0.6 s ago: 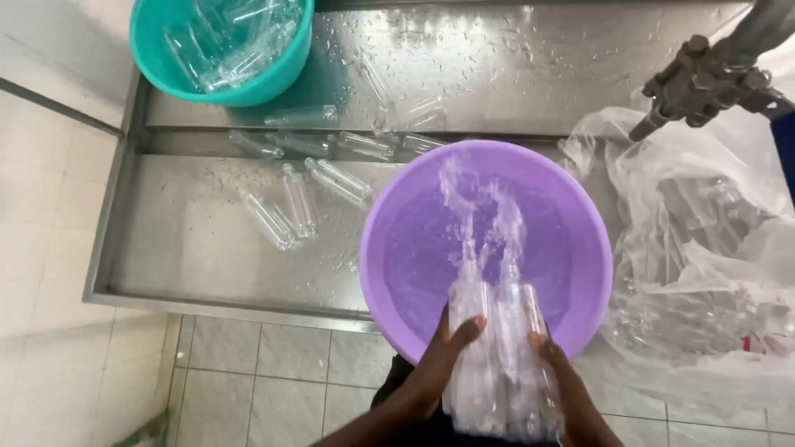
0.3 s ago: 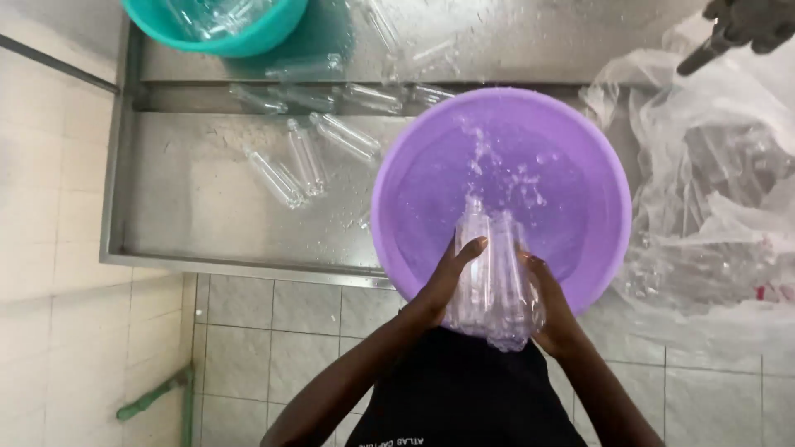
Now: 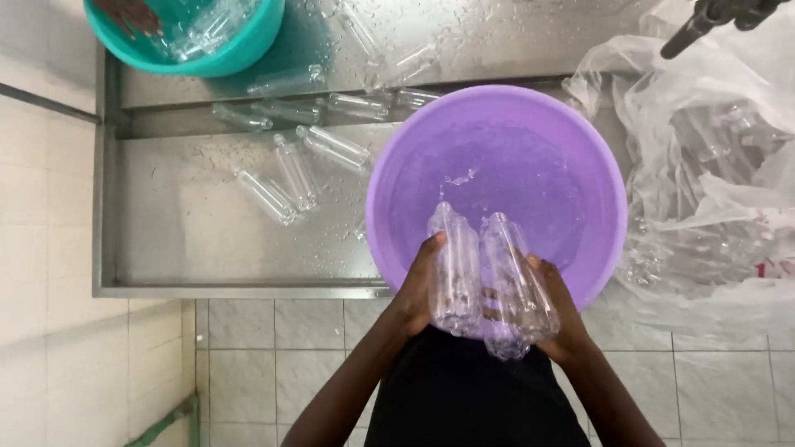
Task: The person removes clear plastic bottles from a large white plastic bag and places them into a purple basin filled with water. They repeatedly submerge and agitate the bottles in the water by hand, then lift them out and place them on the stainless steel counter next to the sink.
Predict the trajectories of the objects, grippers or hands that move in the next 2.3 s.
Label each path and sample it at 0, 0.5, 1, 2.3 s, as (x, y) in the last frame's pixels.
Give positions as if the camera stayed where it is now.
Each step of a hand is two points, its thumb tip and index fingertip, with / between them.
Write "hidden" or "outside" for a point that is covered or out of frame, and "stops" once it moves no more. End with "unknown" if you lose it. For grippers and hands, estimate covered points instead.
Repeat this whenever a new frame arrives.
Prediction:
bunch of clear plastic bottles: (489, 281) (487, 274) (484, 292) (465, 286)
left hand: (448, 239)/(445, 234) (408, 219)/(459, 232) (390, 238)/(438, 213) (417, 240)/(425, 243)
right hand: (536, 249)/(498, 251) (568, 244)/(513, 231) (580, 288)/(518, 241) (498, 257)/(500, 249)

